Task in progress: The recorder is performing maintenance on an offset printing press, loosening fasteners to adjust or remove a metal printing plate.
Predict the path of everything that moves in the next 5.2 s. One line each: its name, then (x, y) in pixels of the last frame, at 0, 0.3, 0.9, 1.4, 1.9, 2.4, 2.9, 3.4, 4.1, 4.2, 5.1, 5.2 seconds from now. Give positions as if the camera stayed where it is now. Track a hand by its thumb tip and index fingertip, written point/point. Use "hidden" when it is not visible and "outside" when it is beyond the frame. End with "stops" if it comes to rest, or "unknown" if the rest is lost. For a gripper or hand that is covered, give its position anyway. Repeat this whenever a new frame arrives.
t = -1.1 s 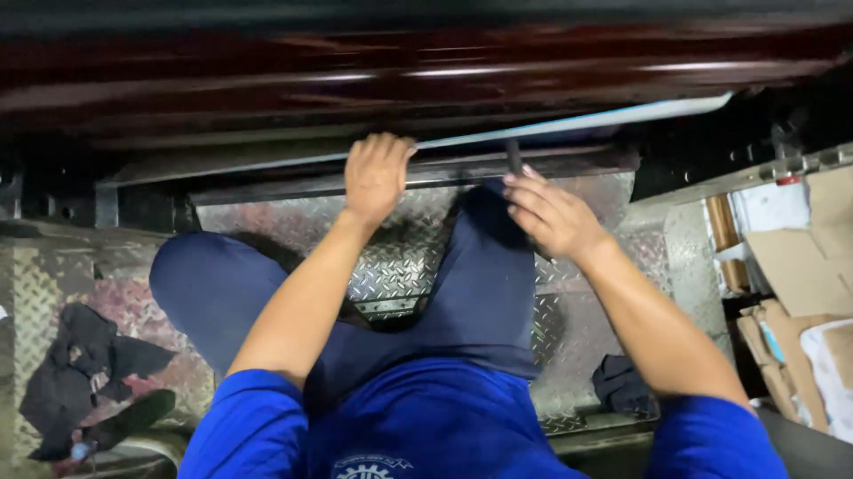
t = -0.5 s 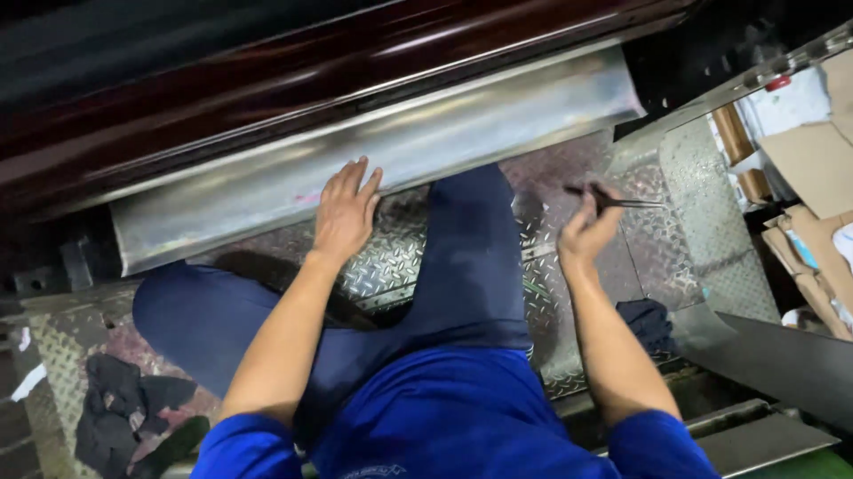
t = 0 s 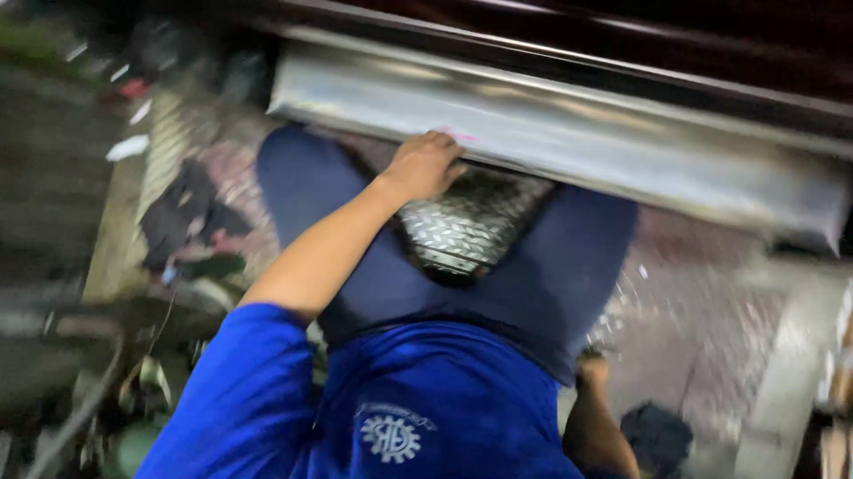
metal printing plate: (540, 137) (527, 133) (485, 116) (501, 123) (510, 115) (528, 117) (529, 117) (524, 120) (517, 117) stops
left hand: (459, 168)/(457, 148) (312, 84)/(289, 66) (266, 65)/(260, 63) (137, 62)/(98, 87) (142, 42)/(75, 80) (136, 36)/(78, 85) (135, 39)/(78, 85) (137, 40)/(83, 86) (135, 39)/(82, 84) (135, 39)/(81, 86) (132, 41)/(70, 79) (132, 40)/(69, 80)
right hand: (579, 350)/(581, 353) (589, 336)/(591, 331) (622, 200)/(645, 173) (517, 167)/(505, 125) (526, 144)/(518, 121) (531, 147)/(524, 127) (526, 149)/(520, 135) stops

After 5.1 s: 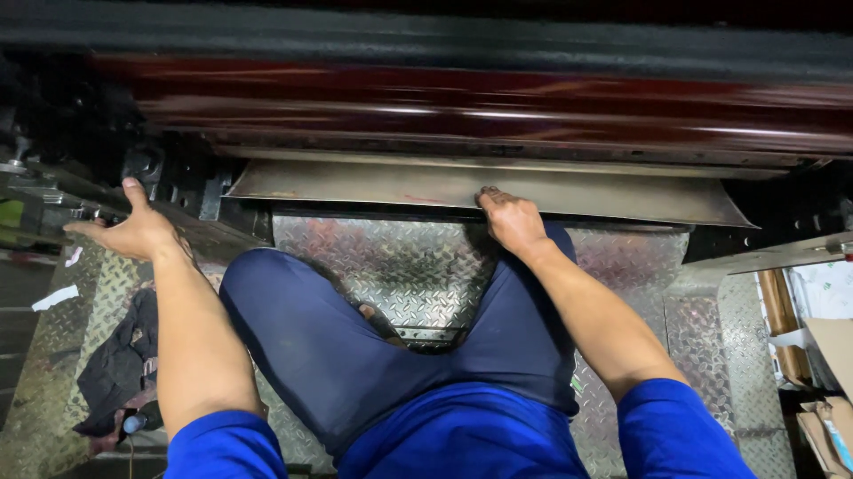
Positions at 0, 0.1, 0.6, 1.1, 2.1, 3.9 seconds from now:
metal printing plate: (482, 188) (482, 188) (491, 190) (479, 186) (480, 195) (499, 224)
right hand: (493, 211)/(484, 201) (493, 213)/(484, 201) (494, 214)/(486, 201) (492, 207)/(483, 198) (499, 223)/(491, 216) (519, 268)/(515, 262)

